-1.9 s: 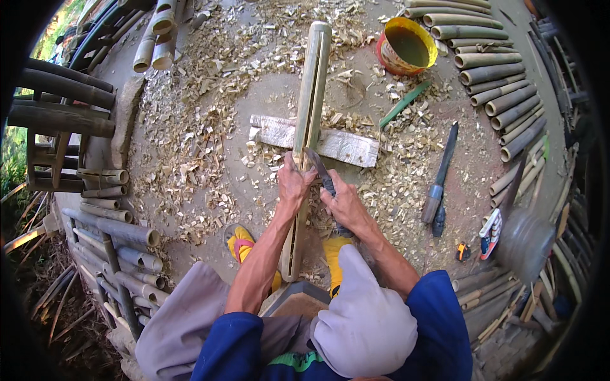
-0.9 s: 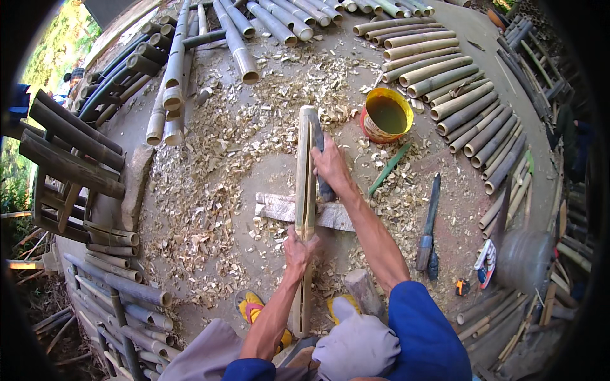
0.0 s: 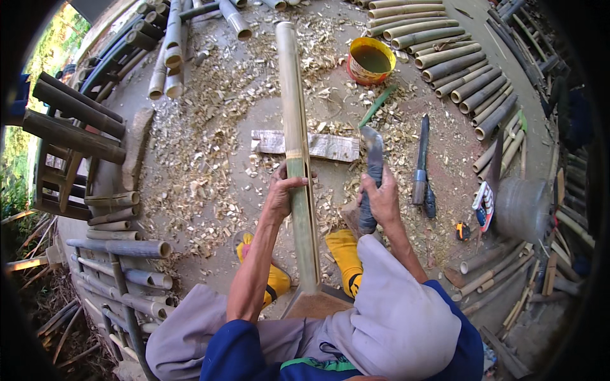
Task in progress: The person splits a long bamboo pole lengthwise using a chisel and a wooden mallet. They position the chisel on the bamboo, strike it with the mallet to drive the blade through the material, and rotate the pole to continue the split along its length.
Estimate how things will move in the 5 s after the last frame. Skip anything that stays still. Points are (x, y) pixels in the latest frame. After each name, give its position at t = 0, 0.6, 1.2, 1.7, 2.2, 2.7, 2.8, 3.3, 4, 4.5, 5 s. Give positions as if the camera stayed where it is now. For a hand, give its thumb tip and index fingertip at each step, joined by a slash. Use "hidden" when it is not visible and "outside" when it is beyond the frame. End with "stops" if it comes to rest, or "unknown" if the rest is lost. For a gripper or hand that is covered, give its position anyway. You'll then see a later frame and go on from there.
long slotted bamboo pole: (296, 155) (305, 171) (303, 171) (306, 171) (305, 166) (304, 167) (304, 168) (306, 173) (301, 178) (301, 177) (301, 169)
curved chisel with wrapped grip: (372, 179) (328, 193) (328, 191) (299, 106) (315, 179) (303, 133) (297, 122) (319, 184) (314, 210) (312, 196) (312, 170)
left hand: (303, 180)/(302, 161) (318, 181)/(302, 171) (324, 180)/(300, 177) (322, 187)/(304, 179) (314, 187)/(303, 180) (323, 189)/(305, 183) (322, 189)/(305, 184) (320, 187)/(304, 178) (316, 183)/(297, 174) (310, 184)/(300, 175) (307, 182)/(303, 178)
right hand: (364, 174)/(368, 167) (330, 201)/(332, 192) (329, 196)/(328, 184) (297, 109)/(300, 106) (315, 188)/(318, 180) (302, 132)/(302, 126) (298, 119)/(299, 112) (317, 186)/(321, 179) (307, 205)/(310, 202) (307, 194)/(307, 186) (305, 169)/(307, 162)

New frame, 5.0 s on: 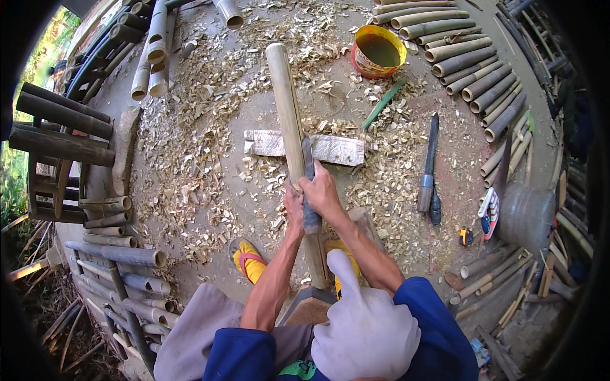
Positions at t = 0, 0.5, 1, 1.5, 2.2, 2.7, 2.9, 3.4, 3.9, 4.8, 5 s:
long slotted bamboo pole: (297, 171) (296, 174) (296, 178) (296, 176) (293, 176) (239, 105) (206, 96) (87, 128) (78, 139) (189, 200) (113, 104)
curved chisel with wrapped grip: (310, 186) (297, 142) (292, 124) (287, 100) (399, 150) (411, 156) stops
left hand: (304, 186)/(300, 181) (316, 193)/(295, 178) (315, 196)/(294, 181) (314, 196)/(294, 182) (310, 188)/(297, 180) (271, 117)/(260, 111) (246, 99)/(229, 91) (94, 102)/(116, 58) unknown
right hand: (302, 177)/(304, 167) (288, 126)/(290, 124) (285, 113)/(286, 110) (278, 91)/(279, 88) (386, 144)/(402, 135) (398, 150)/(415, 138) (366, 166)/(376, 152) (285, 204)/(285, 181) (544, 227)/(537, 216) (355, 193)/(347, 195) (332, 196)/(321, 204)

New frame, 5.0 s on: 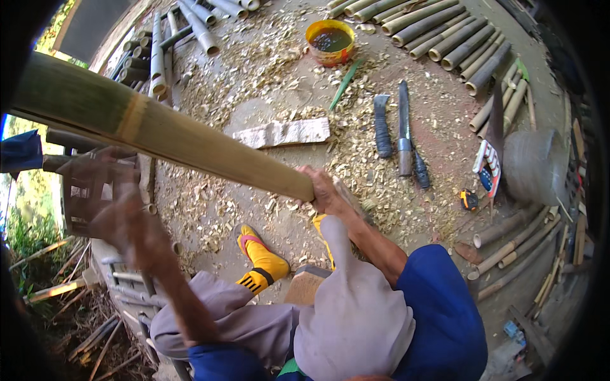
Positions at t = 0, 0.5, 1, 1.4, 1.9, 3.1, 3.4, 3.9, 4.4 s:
long slotted bamboo pole: (133, 119) (130, 124) (136, 148) (171, 124) (274, 153) (279, 141) (272, 146) stops
long machete-like blade: (404, 130) (404, 130) (404, 130) (404, 130) (404, 130) (407, 126) (294, 109) (240, 166) (256, 173)
white folded sack pad: (282, 133) (282, 133) (282, 133) (282, 133) (287, 142) (273, 143) stops
left hand: (147, 198)/(128, 170) (137, 108)/(143, 80) (78, 159)/(93, 136) (187, 131)/(187, 122) (271, 170)/(262, 153) (281, 154)/(270, 134) (319, 142)/(314, 137) (230, 206)/(223, 194) (244, 208)/(239, 195)
right hand: (301, 167)/(294, 175) (311, 192)/(303, 197) (576, 194)/(577, 188) (413, 156)/(417, 137) (311, 170)/(323, 141) (399, 156)/(415, 147) (349, 176)/(366, 150) (375, 249)/(390, 225) (370, 268)/(389, 244)

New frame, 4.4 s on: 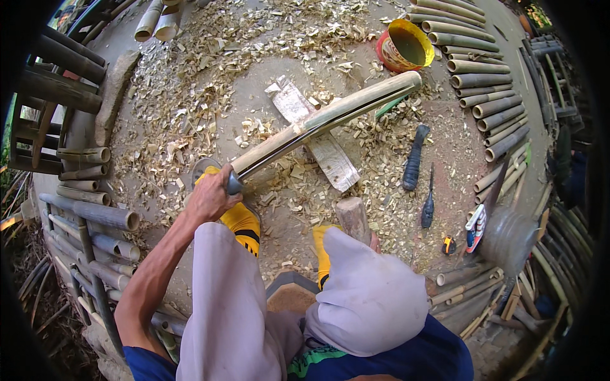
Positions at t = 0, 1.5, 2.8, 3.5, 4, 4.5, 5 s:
long machete-like blade: (270, 159) (261, 165) (260, 164) (261, 159) (257, 160) (306, 126) (263, 155)
wooden log mallet: (355, 226) (323, 145) (362, 117) (318, 150) (361, 230) (359, 228) (361, 233)
left hand: (236, 196)/(231, 175) (234, 191)/(227, 173) (232, 192)/(223, 177) (229, 190)/(222, 175) (219, 190)/(216, 176) (236, 166)/(235, 143) (226, 193)/(219, 175)
right hand: (352, 284)/(374, 265) (321, 165)/(338, 109) (323, 159)/(379, 104) (308, 186)/(331, 134) (355, 256)/(374, 232) (356, 260)/(371, 238) (359, 261)/(373, 241)

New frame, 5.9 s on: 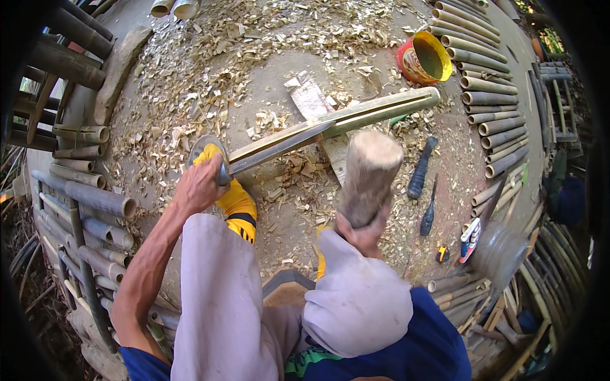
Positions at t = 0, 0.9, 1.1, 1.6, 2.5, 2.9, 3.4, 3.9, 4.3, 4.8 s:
long machete-like blade: (270, 153) (265, 152) (259, 152) (256, 157) (262, 149) (275, 152) (255, 161) (257, 150) stops
wooden log mallet: (368, 181) (427, 145) (311, 145) (309, 155) (339, 148) (366, 174) (370, 188) (368, 187) (368, 179) (355, 126)
left hand: (223, 183)/(216, 166) (223, 177)/(214, 164) (224, 177)/(216, 163) (219, 181)/(216, 161) (221, 175)/(215, 160) (240, 199)/(232, 169) (218, 199)/(215, 179) (220, 184)/(214, 169) (218, 180)/(212, 168) (216, 179)/(211, 167)
right hand: (333, 214)/(378, 182) (327, 193)/(365, 150) (308, 175)/(337, 131) (304, 176)/(338, 125) (306, 181)/(347, 136) (346, 200)/(389, 169) (352, 213)/(390, 183) (351, 212)/(387, 181) (349, 206)/(388, 171) (322, 171)/(366, 120)

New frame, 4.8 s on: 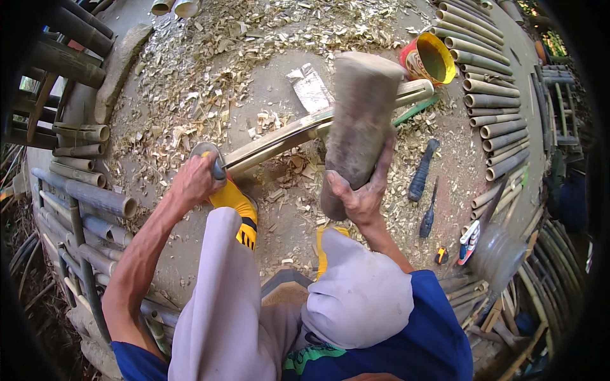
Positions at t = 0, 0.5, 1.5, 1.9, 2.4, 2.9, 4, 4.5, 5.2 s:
long slotted bamboo pole: (315, 125) (315, 125) (315, 125) (315, 125) (315, 125) (298, 119) hidden hidden hidden
long machete-like blade: (260, 150) (258, 159) (485, 132) (535, 240) (474, 215) (476, 233) stops
wooden log mallet: (357, 133) (314, 160) (378, 251) (379, 254) (379, 254) hidden hidden hidden hidden
thin carving knife with black handle: (429, 214) (429, 214) (429, 214) (429, 214) (429, 214) (438, 219) (342, 329) (345, 321) (349, 309)
left hand: (218, 182)/(212, 170) (217, 183)/(212, 168) (418, 122)/(408, 94) (435, 220)/(434, 187) (247, 150)/(252, 154) (225, 125)/(210, 118) unknown
right hand: (324, 178)/(369, 127) (311, 186)/(335, 134) (372, 233)/(389, 209) (432, 219)/(439, 200) (428, 225)/(443, 222) (425, 223)/(432, 222) (328, 326)/(344, 305) (333, 319)/(344, 289) (337, 308)/(344, 280)

